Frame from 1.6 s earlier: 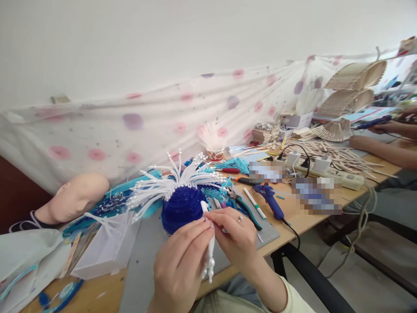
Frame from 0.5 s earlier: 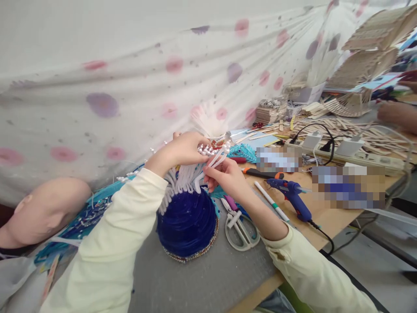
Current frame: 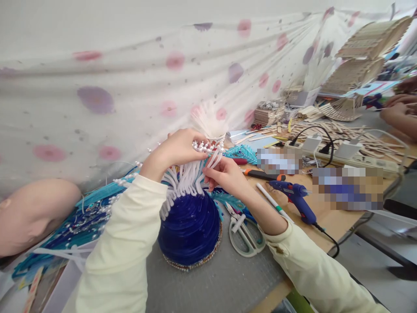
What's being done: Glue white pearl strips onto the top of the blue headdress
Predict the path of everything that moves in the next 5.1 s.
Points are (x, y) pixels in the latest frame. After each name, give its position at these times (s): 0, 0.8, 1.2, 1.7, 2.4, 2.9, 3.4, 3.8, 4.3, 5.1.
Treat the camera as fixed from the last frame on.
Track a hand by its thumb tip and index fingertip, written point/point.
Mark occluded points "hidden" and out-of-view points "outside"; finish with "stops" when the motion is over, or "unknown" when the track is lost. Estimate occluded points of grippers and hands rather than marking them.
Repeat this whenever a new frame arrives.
white pen with green band: (273, 202) (273, 202) (273, 202) (273, 202) (273, 202) (270, 201) (231, 204) (220, 206) (221, 206) (217, 198)
left hand: (206, 155)/(209, 152) (202, 154)/(209, 150) (204, 162)/(215, 158) (210, 161)/(210, 164) (210, 159)/(205, 166) (208, 160)/(204, 165) (208, 161)/(206, 166) stops
right hand: (201, 171)/(206, 171) (201, 174)/(203, 178) (202, 174)/(205, 178) (201, 176)/(201, 179) (281, 194)/(280, 198) (280, 209)/(286, 221) (252, 224)/(243, 215) (235, 222)/(224, 214) (235, 216)/(227, 216) (229, 204)/(223, 208)

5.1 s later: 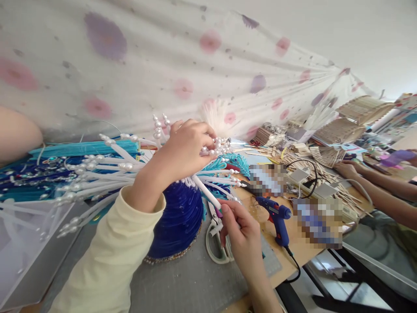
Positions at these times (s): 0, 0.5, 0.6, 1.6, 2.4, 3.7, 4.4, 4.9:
white pen with green band: (209, 196) (213, 198) (220, 199) (216, 194) (230, 193) (200, 196) (202, 196) (206, 199)
right hand: (221, 205)/(211, 208) (228, 202)/(217, 208) (233, 202)/(221, 208) (231, 193)/(223, 204) (233, 196)/(224, 197) (211, 219)/(201, 206) (211, 218)/(202, 209) (218, 208)/(206, 211)

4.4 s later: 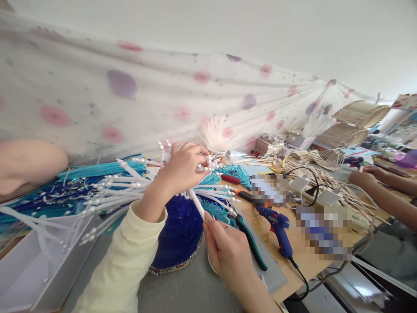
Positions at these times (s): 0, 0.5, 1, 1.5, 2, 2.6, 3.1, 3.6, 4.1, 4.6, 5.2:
white pen with green band: (199, 206) (204, 209) (207, 207) (209, 208) (206, 204) (218, 203) (204, 211) (205, 213) (210, 209) (205, 204) (201, 202)
right hand: (208, 226)/(200, 218) (214, 217)/(206, 221) (219, 211)/(214, 220) (212, 212)/(212, 219) (211, 211)/(211, 222) (226, 214)/(216, 207) (211, 222)/(204, 212) (214, 224)/(205, 218) (215, 216)/(213, 227) (210, 211)/(202, 202) (207, 211)/(197, 202)

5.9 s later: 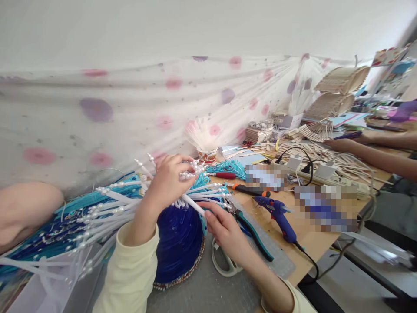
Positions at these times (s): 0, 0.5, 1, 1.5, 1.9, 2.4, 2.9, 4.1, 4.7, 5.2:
white pen with green band: (197, 207) (197, 205) (195, 203) (196, 204) (196, 205) (203, 200) (194, 206) (194, 209) (204, 211) (198, 212)
right hand: (203, 210)/(195, 211) (202, 211)/(198, 209) (204, 206)/(195, 207) (205, 206)/(198, 212) (205, 206)/(199, 211) (206, 204)/(206, 210) (201, 208)/(208, 223) (196, 213)/(201, 222) (202, 206)/(205, 221) (198, 211)/(201, 227)

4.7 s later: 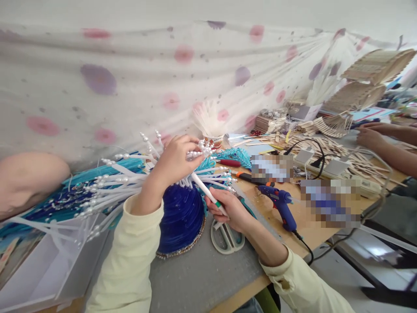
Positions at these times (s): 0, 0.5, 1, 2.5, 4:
white pen with green band: (208, 193) (202, 193) (203, 197) (199, 193) (241, 265)
left hand: (203, 156)/(202, 158) (202, 155)/(202, 157) (202, 156)/(201, 157) (200, 155)/(201, 155) (206, 156)/(211, 145)
right hand: (206, 188)/(208, 202) (202, 192)/(204, 208) (204, 196)/(205, 213) (202, 192)/(200, 206) (245, 275)/(244, 273)

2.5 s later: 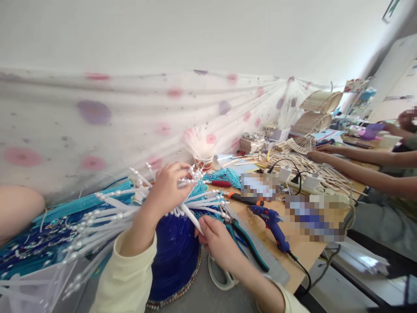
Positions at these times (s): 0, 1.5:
white pen with green band: (194, 220) (242, 301)
left hand: (193, 181)/(194, 181) (199, 183)/(203, 172)
right hand: (197, 219)/(196, 235) (248, 312)/(247, 310)

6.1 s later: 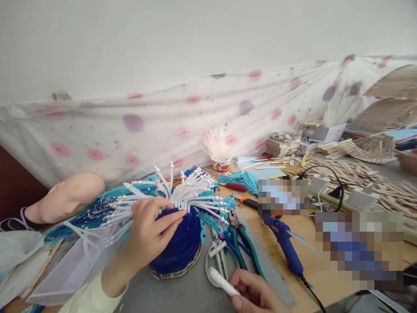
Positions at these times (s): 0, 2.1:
white pen with green band: (225, 285) (254, 225)
left hand: (176, 212)/(185, 213) (94, 227)/(98, 227)
right hand: (232, 298)/(232, 300) (241, 243)/(251, 230)

